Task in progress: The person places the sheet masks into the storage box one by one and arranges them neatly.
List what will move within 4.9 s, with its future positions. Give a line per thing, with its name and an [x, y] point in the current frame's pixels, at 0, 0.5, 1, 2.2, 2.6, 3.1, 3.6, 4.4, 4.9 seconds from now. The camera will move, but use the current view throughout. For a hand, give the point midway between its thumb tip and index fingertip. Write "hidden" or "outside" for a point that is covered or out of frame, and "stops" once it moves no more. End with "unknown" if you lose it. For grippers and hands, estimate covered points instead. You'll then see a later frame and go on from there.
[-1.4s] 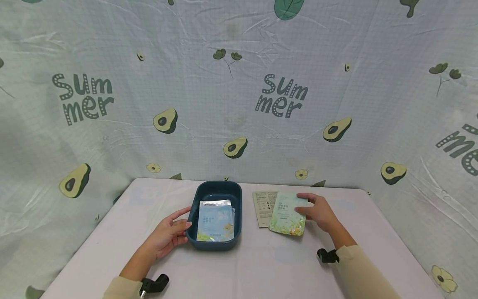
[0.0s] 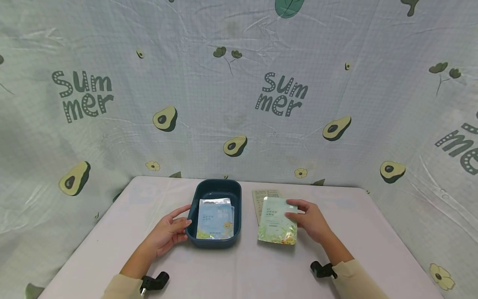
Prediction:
green floral sheet mask packet: [279, 220] [271, 219] [265, 218] [245, 214] [238, 214] [232, 215] [227, 215] [223, 216] [223, 216]
right hand: [282, 208] [276, 208] [268, 206] [248, 200] [242, 200] [235, 200] [232, 201] stops

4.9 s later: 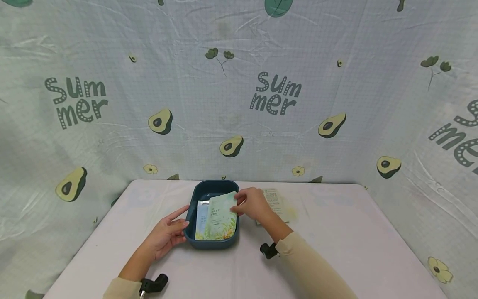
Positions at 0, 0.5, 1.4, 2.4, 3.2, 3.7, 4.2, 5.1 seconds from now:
right hand: [229, 204] [240, 200] [266, 195] [271, 192] [268, 195] stops

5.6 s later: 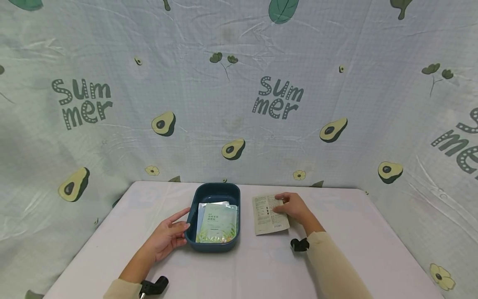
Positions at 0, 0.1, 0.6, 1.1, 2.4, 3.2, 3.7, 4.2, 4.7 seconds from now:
beige sheet mask packet with printed text: [270, 214] [270, 215] [270, 218] [270, 223] [270, 228] [264, 221] [253, 217] [243, 215] [234, 216]
right hand: [271, 204] [272, 205] [272, 206] [273, 212] [274, 215] [268, 208] [258, 203] [248, 202] [240, 200]

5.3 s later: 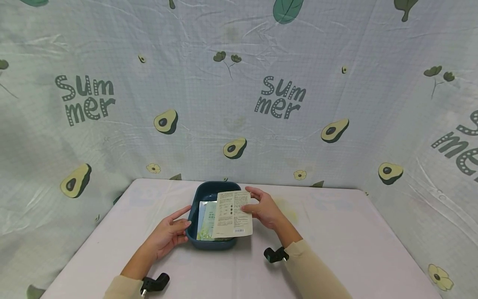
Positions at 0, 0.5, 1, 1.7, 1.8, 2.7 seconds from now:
beige sheet mask packet with printed text: [233, 213] [233, 212] [230, 211] [224, 215] [224, 215] [217, 221]
right hand: [240, 197] [240, 194] [237, 192] [230, 196] [230, 196] [233, 202]

